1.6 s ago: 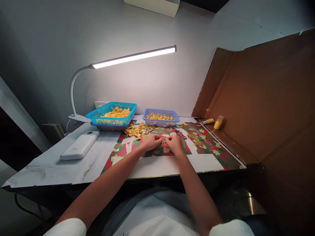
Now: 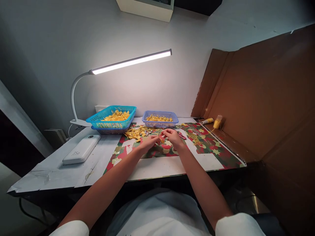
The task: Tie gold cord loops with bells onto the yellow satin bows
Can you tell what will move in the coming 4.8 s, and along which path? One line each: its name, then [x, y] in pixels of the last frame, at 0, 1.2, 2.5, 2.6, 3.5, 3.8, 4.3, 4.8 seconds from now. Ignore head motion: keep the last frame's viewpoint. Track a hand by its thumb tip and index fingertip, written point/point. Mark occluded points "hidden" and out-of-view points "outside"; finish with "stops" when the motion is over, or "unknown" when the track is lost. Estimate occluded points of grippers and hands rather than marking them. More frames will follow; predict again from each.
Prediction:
left hand: [161, 139]/[160, 142] [162, 140]/[159, 143] [160, 135]/[157, 135] [161, 135]/[160, 135] [164, 139]/[165, 139] [165, 141]/[164, 143] [162, 137]/[159, 138] [163, 138]/[159, 140]
right hand: [162, 131]/[162, 134] [164, 117]/[166, 121] [172, 140]/[172, 143] [173, 140]/[173, 142] [160, 133]/[162, 135] [159, 134]/[160, 135] [172, 131]/[172, 134] [170, 135]/[170, 136]

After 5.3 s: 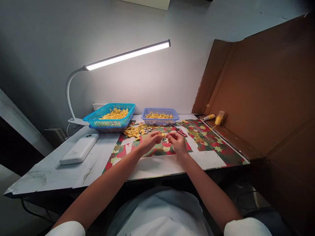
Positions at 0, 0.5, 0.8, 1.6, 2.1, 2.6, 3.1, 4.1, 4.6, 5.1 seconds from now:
yellow satin bow with bell and cord loop: [164, 136] [163, 136] [163, 136] [163, 137] [164, 137] [163, 136] [163, 137] [163, 136] [157, 131] [158, 131]
left hand: [162, 136]/[157, 139] [163, 137]/[159, 139] [164, 138]/[161, 141] [166, 140]/[163, 143] [164, 138]/[161, 142] [163, 137]/[160, 140] [163, 138]/[158, 141] [165, 138]/[161, 142] [157, 130]/[153, 132] [158, 131]/[154, 131]
right hand: [167, 134]/[168, 136] [166, 131]/[167, 135] [166, 132]/[167, 135] [164, 137]/[166, 136] [164, 138]/[166, 135] [165, 138]/[165, 136] [164, 138]/[165, 139] [164, 137]/[164, 136] [156, 138]/[154, 141] [160, 132]/[160, 132]

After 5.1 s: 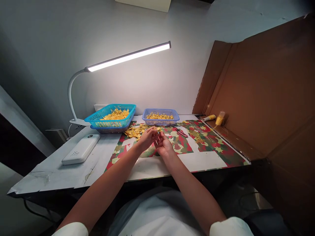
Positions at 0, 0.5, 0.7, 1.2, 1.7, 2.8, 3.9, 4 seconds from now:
yellow satin bow with bell and cord loop: [158, 132] [160, 131] [161, 132] [162, 131] [169, 143] [160, 138] stops
left hand: [158, 131]/[155, 132] [159, 132]/[158, 133] [160, 132]/[159, 133] [160, 132]/[158, 136] [168, 144]/[169, 147] [159, 135]/[157, 143] [159, 134]/[156, 140] [159, 134]/[156, 140]
right hand: [161, 132]/[161, 132] [173, 127]/[172, 129] [170, 131]/[169, 137] [169, 133]/[170, 137] [164, 136]/[163, 138] [160, 133]/[161, 138] stops

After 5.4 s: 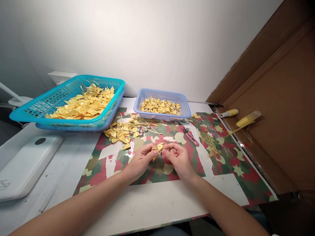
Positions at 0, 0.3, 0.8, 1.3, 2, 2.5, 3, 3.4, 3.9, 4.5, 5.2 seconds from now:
yellow satin bow with bell and cord loop: [158, 149] [158, 149] [161, 155] [160, 156] [160, 156] [158, 158] [159, 160] [159, 161] [160, 160] [160, 157] [158, 160]
left hand: [158, 150]/[154, 158] [157, 150]/[154, 157] [159, 153]/[154, 162] [158, 154]/[154, 163] [160, 155]/[158, 163] [158, 154]/[155, 163] [160, 156]/[155, 166] [161, 156]/[159, 167] [161, 158]/[160, 168] [159, 155]/[156, 165] [153, 162]/[147, 162]
right hand: [163, 150]/[163, 152] [163, 150]/[167, 148] [177, 138]/[175, 135] [172, 143]/[175, 138] [167, 156]/[163, 156] [166, 159]/[162, 161] [163, 158]/[161, 160] [165, 158]/[162, 160] [164, 159]/[164, 161] [167, 155]/[166, 156] [200, 132]/[192, 138]

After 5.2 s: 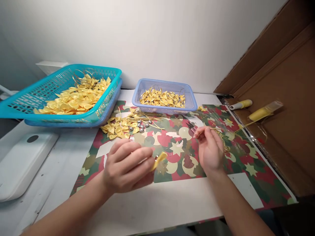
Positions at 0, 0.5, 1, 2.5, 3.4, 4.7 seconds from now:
yellow satin bow with bell and cord loop: [159, 160] [161, 161] [162, 167] stops
pink thread snips: [193, 127] [193, 127] [193, 127] [195, 130] [158, 147] [175, 144]
gold twist tie strip: hidden hidden hidden [143, 160] [131, 174] [140, 149]
left hand: [153, 163]/[147, 162] [159, 156]/[150, 166] [157, 157]/[150, 157] [156, 139]/[156, 141] [144, 134]/[145, 133] [161, 142]/[158, 145]
right hand: [208, 128]/[199, 133] [194, 136]/[194, 151] [170, 126]/[169, 134] [191, 135]/[200, 133] [165, 150]/[158, 154] [161, 155]/[165, 145]

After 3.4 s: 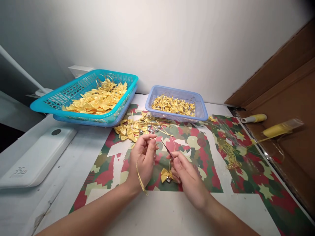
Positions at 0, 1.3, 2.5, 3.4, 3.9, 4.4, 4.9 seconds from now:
pink thread snips: [170, 153] [188, 153] [185, 146] [181, 149] [180, 149] [184, 146] [195, 143]
gold twist tie strip: [140, 177] [149, 153] [156, 184] [156, 183] [156, 183] [156, 182] [156, 178]
left hand: [156, 139]/[155, 138] [170, 148]/[167, 151] [170, 152]/[170, 166] [169, 152]/[169, 167] [170, 153]/[169, 168] [169, 152]/[168, 167] [171, 153]/[166, 165]
right hand: [174, 157]/[166, 160] [171, 162]/[174, 152] [189, 144]/[179, 158] [184, 147]/[184, 164] [184, 146]/[184, 164] [187, 143]/[186, 159] [189, 144]/[187, 134]

